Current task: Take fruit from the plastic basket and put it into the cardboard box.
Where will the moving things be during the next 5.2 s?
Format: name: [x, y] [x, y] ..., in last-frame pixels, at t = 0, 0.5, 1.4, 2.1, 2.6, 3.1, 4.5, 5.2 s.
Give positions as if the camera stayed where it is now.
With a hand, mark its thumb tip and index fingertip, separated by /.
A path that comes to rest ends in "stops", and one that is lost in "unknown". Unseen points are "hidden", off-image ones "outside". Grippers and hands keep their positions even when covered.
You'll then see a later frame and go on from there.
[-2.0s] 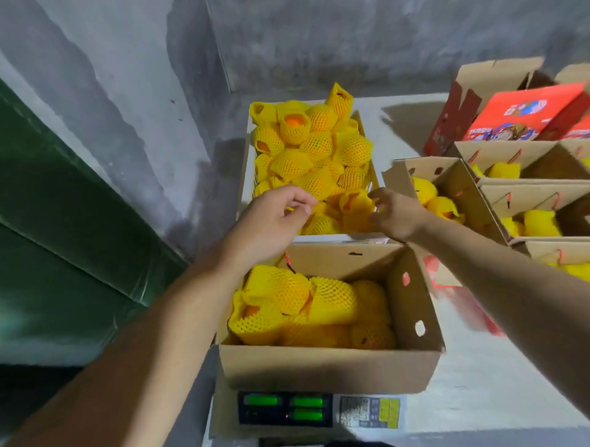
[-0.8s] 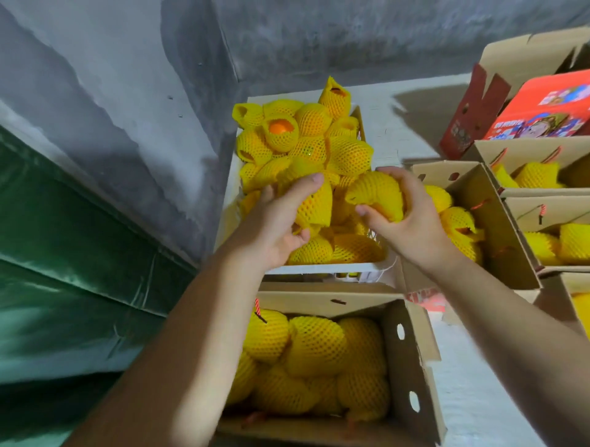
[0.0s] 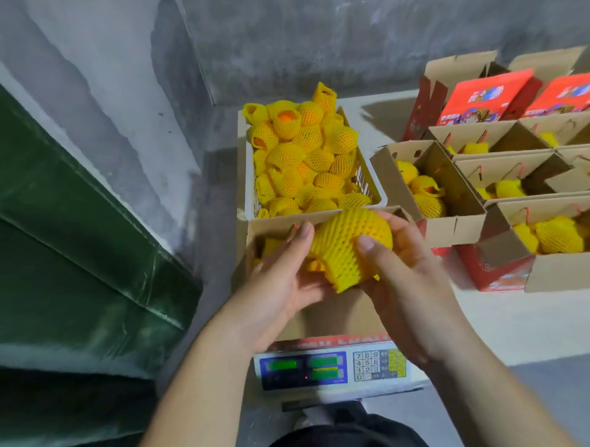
orange in yellow foam net: [336, 233] [379, 258] stops
orange in yellow foam net: [350, 245] [310, 263] [341, 273] stops
orange in yellow foam net: hidden hidden hidden hidden hidden hidden [323, 188] [260, 230]
orange in yellow foam net: hidden hidden hidden hidden hidden hidden [348, 184] [340, 224]
left hand: [320, 225]/[324, 217] [291, 261]/[302, 246] [265, 278]/[273, 263] [290, 271]/[299, 255] [299, 216]/[311, 204] [318, 181]/[326, 176] [339, 196]/[307, 171] [240, 200]/[253, 201]
right hand: [364, 238]/[363, 219] [312, 275]/[340, 247] [315, 295]/[309, 253] [325, 284]/[313, 255] [328, 236]/[319, 212] [337, 188]/[335, 171] [333, 196]/[356, 174] [347, 210]/[325, 202]

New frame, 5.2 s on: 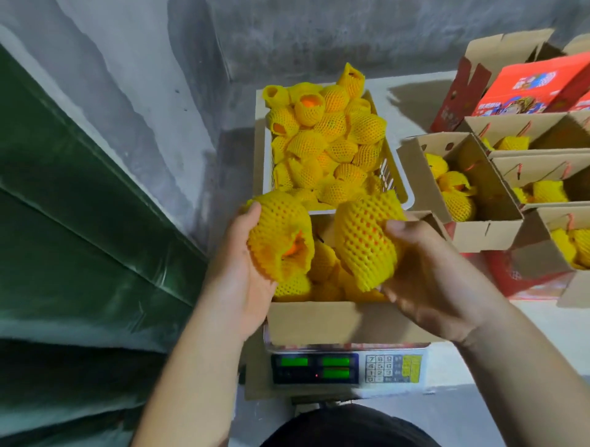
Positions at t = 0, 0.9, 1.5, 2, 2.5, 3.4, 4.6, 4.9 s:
orange in yellow foam net: [279, 235] hidden hidden hidden [326, 280] stops
orange in yellow foam net: [369, 238] [366, 248] [352, 253] [370, 245] [446, 183] [366, 249] stops
left hand: [261, 206]/[273, 203] [344, 284]/[336, 240] [340, 290]/[333, 243] [342, 276]/[344, 240] [322, 252]/[330, 235] [316, 259]/[324, 243] [322, 153]/[310, 134] [318, 157]/[311, 133]
right hand: [380, 226]/[353, 210] [361, 268]/[378, 234] [351, 258]/[336, 236] [373, 244]/[352, 232] [419, 192]/[450, 156] [346, 273]/[333, 229] [371, 188]/[372, 179] [372, 188]/[373, 181]

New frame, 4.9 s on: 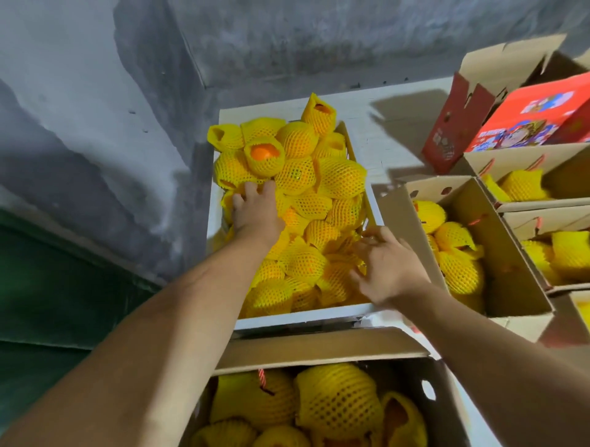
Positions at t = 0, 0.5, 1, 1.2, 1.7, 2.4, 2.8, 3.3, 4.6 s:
orange in yellow foam net: [260, 203] [250, 260] [207, 367] outside outside hidden hidden outside outside
orange in yellow foam net: [342, 178] [332, 176] [343, 181] [370, 282] outside outside stops
left hand: [280, 219]/[270, 187] [224, 232]/[260, 234] [205, 354]/[216, 309] outside/[178, 370] outside unknown
right hand: [350, 267]/[352, 250] [340, 214]/[342, 164] [322, 202]/[347, 173] [371, 292]/[354, 246] outside/[337, 407] unknown

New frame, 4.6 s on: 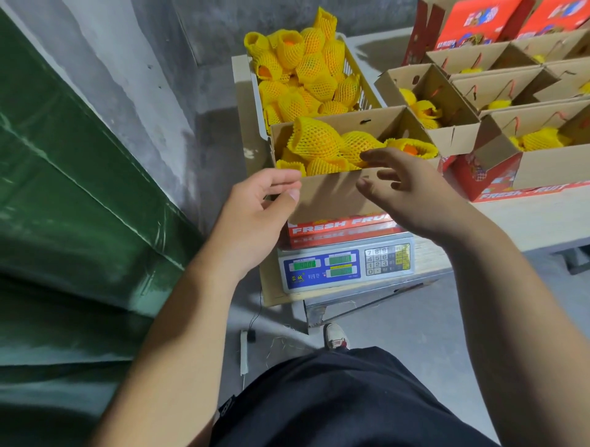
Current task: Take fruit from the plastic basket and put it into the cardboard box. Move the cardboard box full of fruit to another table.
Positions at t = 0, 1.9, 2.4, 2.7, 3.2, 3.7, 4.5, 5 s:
open cardboard fruit box: [350, 170] [475, 154] outside outside outside outside outside outside
right hand: [360, 180]/[363, 153] outside outside outside outside outside outside outside

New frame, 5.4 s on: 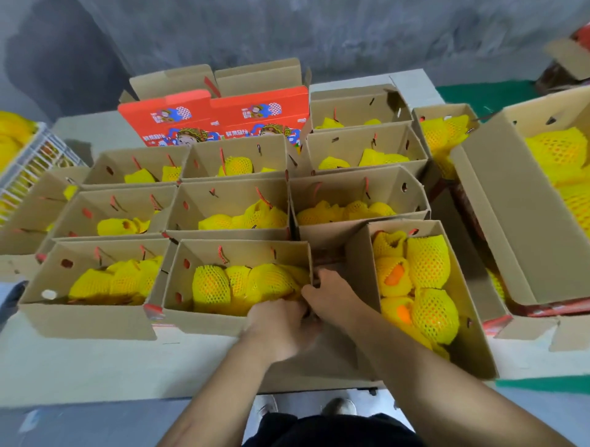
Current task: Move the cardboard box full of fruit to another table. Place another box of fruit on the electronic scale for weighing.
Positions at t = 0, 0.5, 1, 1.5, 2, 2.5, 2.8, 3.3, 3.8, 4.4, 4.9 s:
open cardboard fruit box: [238, 286] [254, 296] [268, 310] [220, 295] outside outside outside outside outside outside outside
left hand: [321, 317]/[304, 322] [191, 275]/[181, 279] [199, 302]/[201, 292] [102, 320]/[109, 300] outside outside outside outside outside outside outside
right hand: [305, 285]/[306, 283] [323, 293]/[317, 272] [338, 311]/[324, 291] [314, 278]/[270, 272] outside outside outside outside outside outside outside

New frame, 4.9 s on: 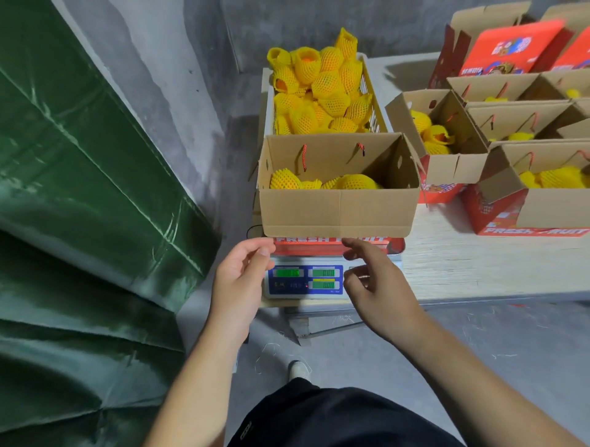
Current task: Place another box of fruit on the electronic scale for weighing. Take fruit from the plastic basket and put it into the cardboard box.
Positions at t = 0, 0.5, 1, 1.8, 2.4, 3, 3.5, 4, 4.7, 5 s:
orange in yellow foam net: hidden hidden hidden [301, 150] [307, 164] [316, 186] stops
orange in yellow foam net: hidden hidden [358, 136] [353, 145] [344, 146] [402, 70] [326, 159] [313, 176] [343, 184] [343, 184]
left hand: [263, 250]/[272, 241] [290, 153]/[300, 149] [319, 124]/[322, 129] [317, 151]/[303, 129] unknown
right hand: [349, 272]/[342, 238] [361, 177]/[363, 149] [362, 136]/[356, 131] [359, 150]/[344, 135] [346, 151]/[344, 124] [417, 41]/[393, 50] [326, 146]/[323, 134] [317, 168]/[316, 145] [329, 190]/[330, 167] [331, 175]/[324, 160]

